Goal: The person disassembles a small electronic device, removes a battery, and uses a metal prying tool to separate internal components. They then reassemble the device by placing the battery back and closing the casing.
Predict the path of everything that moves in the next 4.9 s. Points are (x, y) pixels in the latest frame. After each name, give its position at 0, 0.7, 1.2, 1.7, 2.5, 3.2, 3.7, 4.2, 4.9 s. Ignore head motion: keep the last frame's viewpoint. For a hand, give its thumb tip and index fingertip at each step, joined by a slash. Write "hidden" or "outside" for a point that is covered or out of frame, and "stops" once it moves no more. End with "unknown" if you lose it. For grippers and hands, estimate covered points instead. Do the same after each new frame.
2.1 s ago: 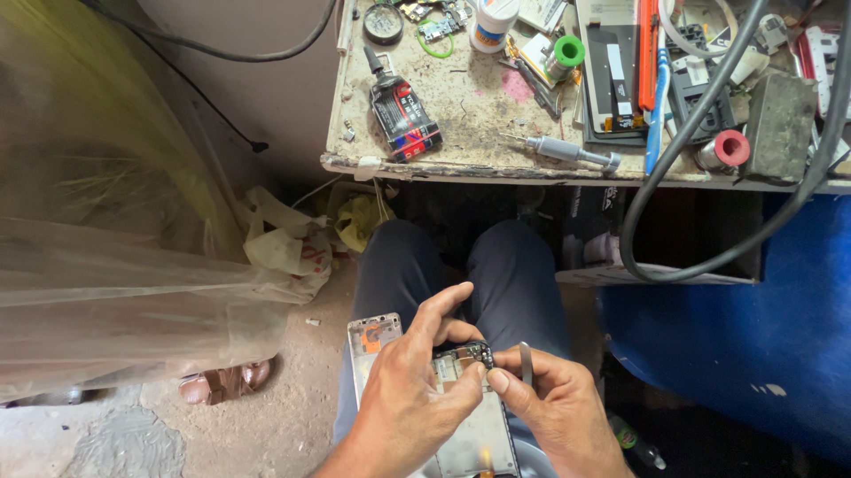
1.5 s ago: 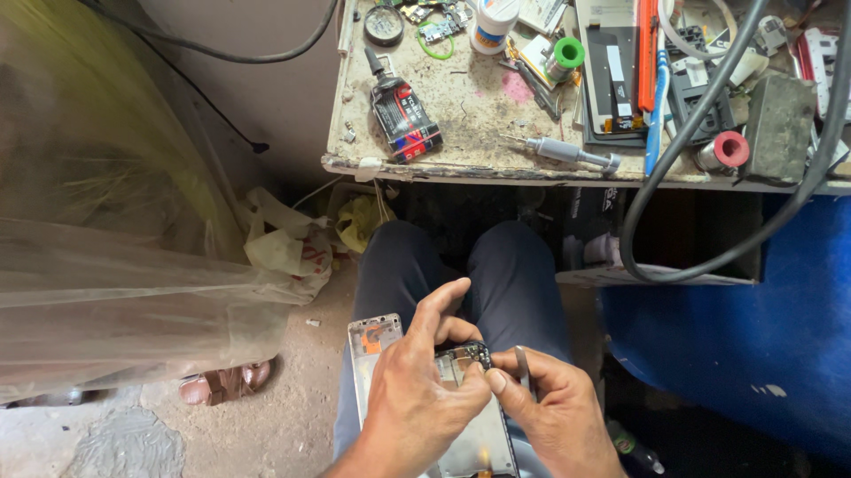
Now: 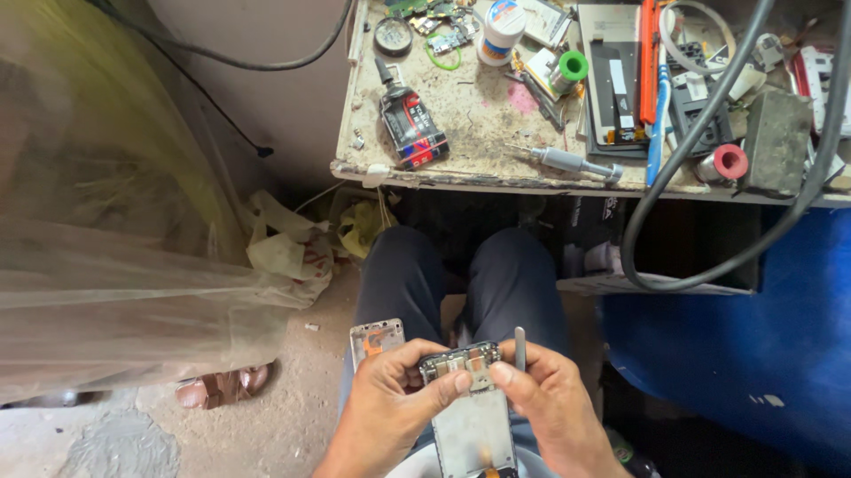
opened smartphone with exposed circuit board: (471, 417) (472, 421) (470, 416) (474, 426) (474, 399) (441, 381) (428, 373) (439, 377) (450, 387)
metal tweezers: (520, 361) (530, 357) (522, 358) (521, 362) (519, 332) (630, 269) (568, 136) (618, 124) (515, 312)
left hand: (466, 380)/(464, 366) (468, 387)/(466, 377) (464, 379)/(464, 366) (476, 394)/(474, 378) (478, 378)/(473, 347) (431, 352)/(437, 331) (414, 350)/(420, 328) (426, 341)/(433, 321) (446, 350)/(449, 338)
right hand: (494, 370)/(482, 374) (507, 361)/(490, 364) (504, 364)/(481, 355) (486, 365)/(478, 364) (490, 343)/(482, 338) (582, 260)/(576, 253) (541, 143)/(548, 129) (585, 124)/(588, 118) (486, 328)/(493, 324)

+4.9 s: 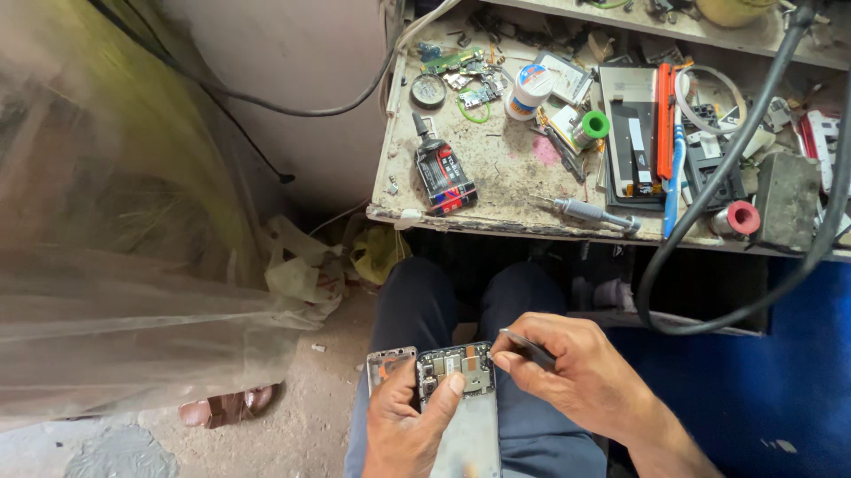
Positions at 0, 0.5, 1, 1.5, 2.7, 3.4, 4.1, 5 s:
opened smartphone with exposed circuit board: (463, 418) (461, 421) (458, 419) (458, 421) (459, 426) (458, 438) (467, 440) (466, 431)
metal tweezers: (528, 347) (524, 352) (532, 355) (531, 365) (518, 353) (508, 364) (517, 366) (528, 368)
left hand: (459, 381)/(462, 368) (460, 383)/(462, 368) (457, 381)/(460, 366) (455, 383)/(459, 366) (452, 393)/(452, 371) (470, 392)/(474, 384) (474, 402)/(471, 386) (455, 395)/(465, 380)
right hand: (500, 361)/(506, 357) (498, 368)/(501, 360) (492, 364)/(499, 356) (492, 369)/(496, 357) (484, 366)/(477, 351) (480, 378)/(469, 369) (489, 382)/(481, 371) (504, 367)/(491, 351)

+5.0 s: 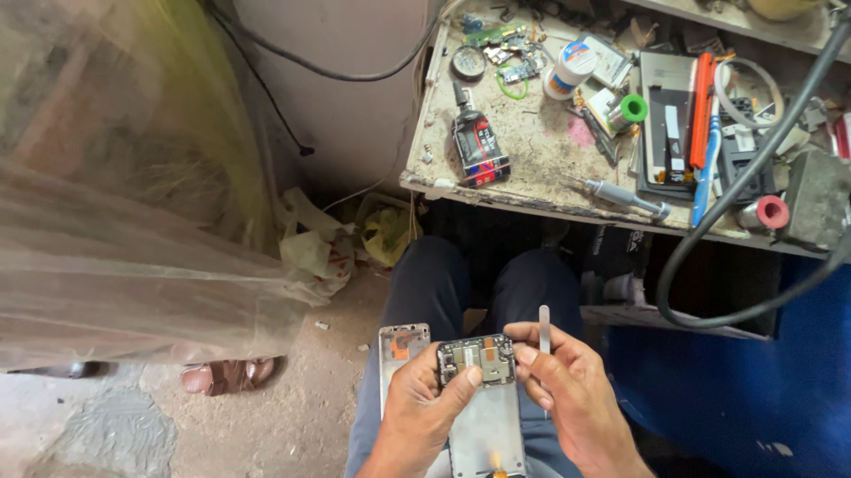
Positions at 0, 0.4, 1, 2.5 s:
opened smartphone with exposed circuit board: (483, 412) (465, 383) (442, 386) (461, 377)
metal tweezers: (545, 356) (638, 269) (616, 174) (611, 183)
silver-gray precision screwdriver: (618, 197) (618, 197) (618, 197) (563, 337)
left hand: (474, 375)/(483, 362) (456, 354)/(463, 334) (430, 364)/(433, 341) (458, 339)/(466, 325)
right hand: (523, 351)/(509, 337) (631, 294)/(631, 248) (621, 194)/(626, 184) (561, 348)/(559, 326)

